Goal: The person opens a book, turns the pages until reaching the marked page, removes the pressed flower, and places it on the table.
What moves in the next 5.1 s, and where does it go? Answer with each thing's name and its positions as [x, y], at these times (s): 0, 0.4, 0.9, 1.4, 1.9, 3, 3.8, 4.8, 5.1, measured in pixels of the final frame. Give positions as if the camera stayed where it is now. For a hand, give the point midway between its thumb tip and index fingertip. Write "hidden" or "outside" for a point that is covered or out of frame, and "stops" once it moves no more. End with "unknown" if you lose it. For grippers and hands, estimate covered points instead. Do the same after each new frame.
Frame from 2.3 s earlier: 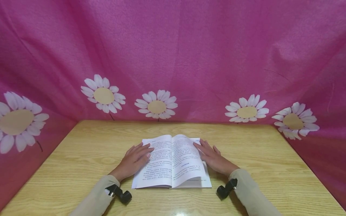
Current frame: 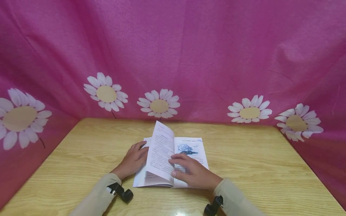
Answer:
left hand: [153, 148] [153, 147] [147, 139] [148, 138] [158, 149] [158, 152] unknown
right hand: [173, 165] [172, 166] [172, 166] [171, 167] [171, 166] [197, 149] unknown

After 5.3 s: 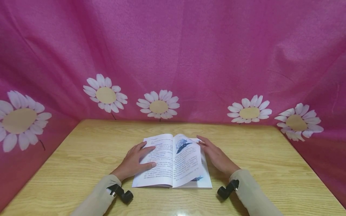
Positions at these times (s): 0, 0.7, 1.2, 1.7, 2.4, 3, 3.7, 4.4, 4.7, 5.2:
right hand: [200, 139] [201, 137] [199, 138] [183, 154] [175, 161] [172, 165] [170, 167] [170, 167] [173, 163] [191, 150]

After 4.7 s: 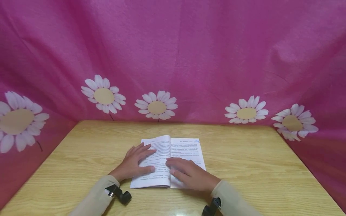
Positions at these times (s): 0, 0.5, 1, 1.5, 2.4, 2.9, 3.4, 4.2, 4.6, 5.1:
right hand: [171, 163] [189, 150] [195, 151] unknown

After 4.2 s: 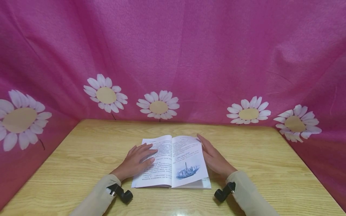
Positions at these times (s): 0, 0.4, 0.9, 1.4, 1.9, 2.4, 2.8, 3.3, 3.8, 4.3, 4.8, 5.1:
right hand: [198, 139] [192, 146] [182, 157] [175, 162] [172, 166] [169, 169] [167, 173] [167, 175] [166, 176] [168, 171] [189, 152] [196, 151]

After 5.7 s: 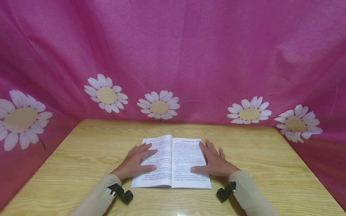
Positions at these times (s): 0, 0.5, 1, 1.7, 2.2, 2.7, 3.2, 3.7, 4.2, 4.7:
right hand: [197, 152] [197, 154] [196, 149] [197, 144] [198, 149] [200, 141] [187, 152] [176, 161] [173, 165] [170, 170]

